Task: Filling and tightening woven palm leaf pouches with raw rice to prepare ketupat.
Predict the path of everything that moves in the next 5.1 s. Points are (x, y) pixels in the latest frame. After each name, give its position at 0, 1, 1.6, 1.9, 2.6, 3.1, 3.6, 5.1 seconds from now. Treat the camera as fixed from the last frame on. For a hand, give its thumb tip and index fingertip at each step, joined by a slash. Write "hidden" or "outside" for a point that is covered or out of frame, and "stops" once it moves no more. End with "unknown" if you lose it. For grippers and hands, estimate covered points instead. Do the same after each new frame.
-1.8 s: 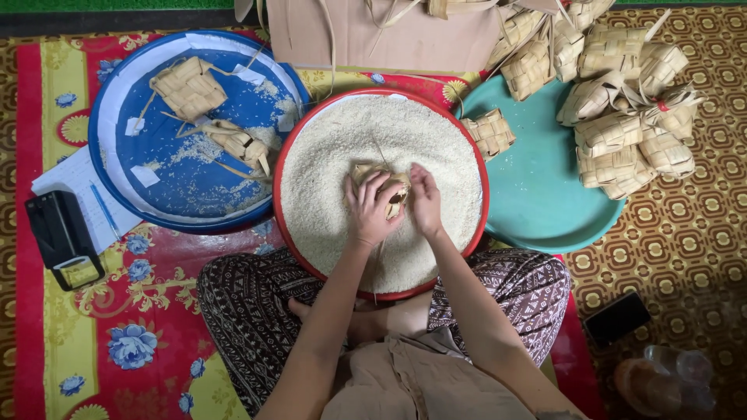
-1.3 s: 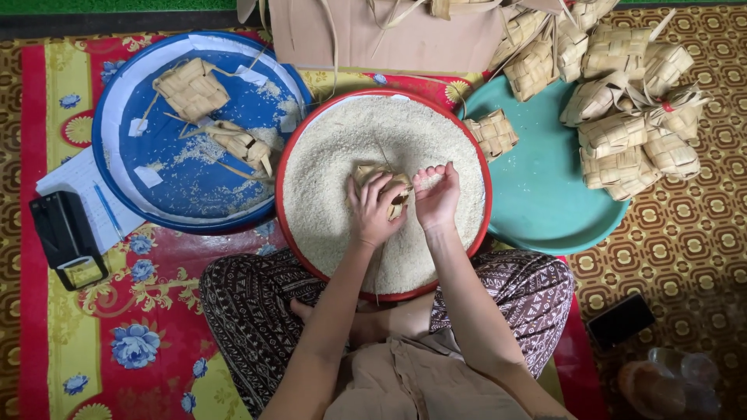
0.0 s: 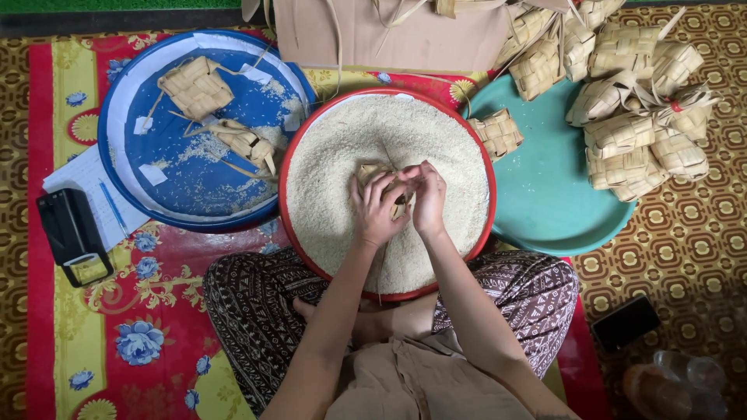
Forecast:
left hand: (407, 203)/(406, 185) (407, 204)/(404, 186) (407, 204)/(408, 185) (407, 203)/(405, 185) (408, 204)/(408, 185) (409, 204)/(406, 187) (399, 192)/(392, 161) (409, 160)/(384, 136)
right hand: (424, 164)/(405, 174) (429, 163)/(402, 171) (456, 176)/(446, 170) (438, 163)/(418, 164) (453, 177)/(443, 169) (418, 164)/(405, 174) (424, 181)/(419, 168) (449, 167)/(406, 153)

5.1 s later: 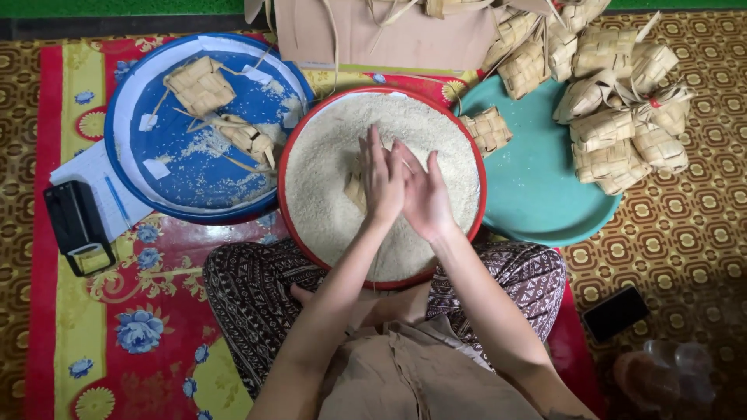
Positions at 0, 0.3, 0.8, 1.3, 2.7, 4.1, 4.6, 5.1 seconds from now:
left hand: (397, 146)/(374, 126) (415, 185)/(413, 191) (461, 234)/(461, 229) (489, 332)/(509, 318) (286, 226)/(278, 218) (289, 219)/(279, 209) stops
right hand: (434, 151)/(394, 141) (421, 192)/(425, 185) (456, 245)/(450, 228) (470, 222)/(469, 214) (468, 213)/(477, 208) (439, 286)/(447, 267) (465, 275)/(467, 274) (469, 203)/(475, 197)

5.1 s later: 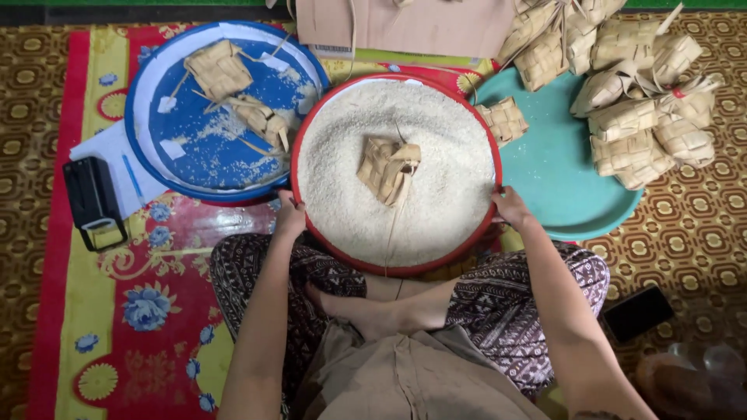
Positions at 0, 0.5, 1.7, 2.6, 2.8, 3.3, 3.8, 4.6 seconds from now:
left hand: (301, 201)/(292, 193) (302, 202)/(298, 197) (301, 205)/(288, 186) (417, 180)/(421, 160) (416, 182)/(419, 160) stops
right hand: (491, 193)/(497, 189) (492, 194)/(496, 197) (501, 210)/(516, 200) (428, 164)/(419, 163) (455, 162)/(447, 158) (444, 137)/(426, 149) (451, 161)/(441, 162) (442, 152)/(429, 154)

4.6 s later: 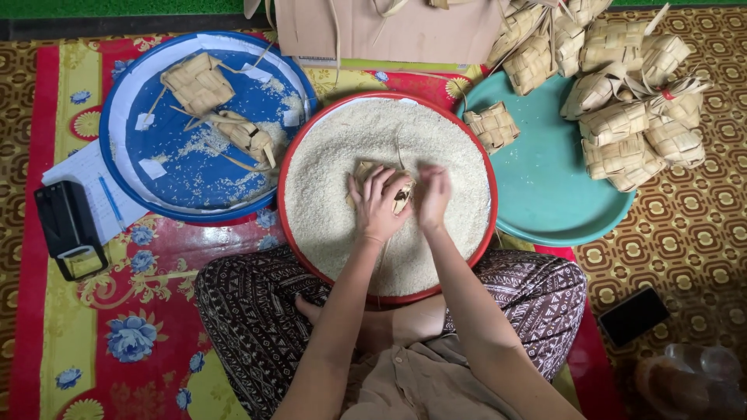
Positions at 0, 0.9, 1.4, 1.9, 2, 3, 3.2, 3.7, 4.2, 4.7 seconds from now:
right hand: (432, 165)/(419, 167) (441, 151)/(421, 162) (447, 165)/(436, 162) (446, 151)/(428, 153) (442, 158)/(431, 157) (427, 170)/(422, 173) (444, 173)/(434, 169) (425, 154)/(406, 166) (445, 175)/(436, 175) (431, 153)/(414, 165)

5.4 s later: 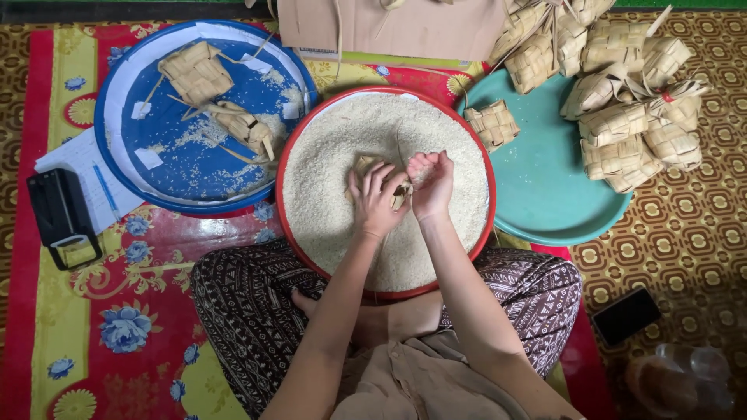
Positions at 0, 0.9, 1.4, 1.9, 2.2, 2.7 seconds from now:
right hand: (445, 151)/(430, 157) (453, 156)/(440, 159) (431, 165)/(424, 165) (451, 155)/(436, 157) (433, 154)/(423, 167) (449, 166)/(441, 164)

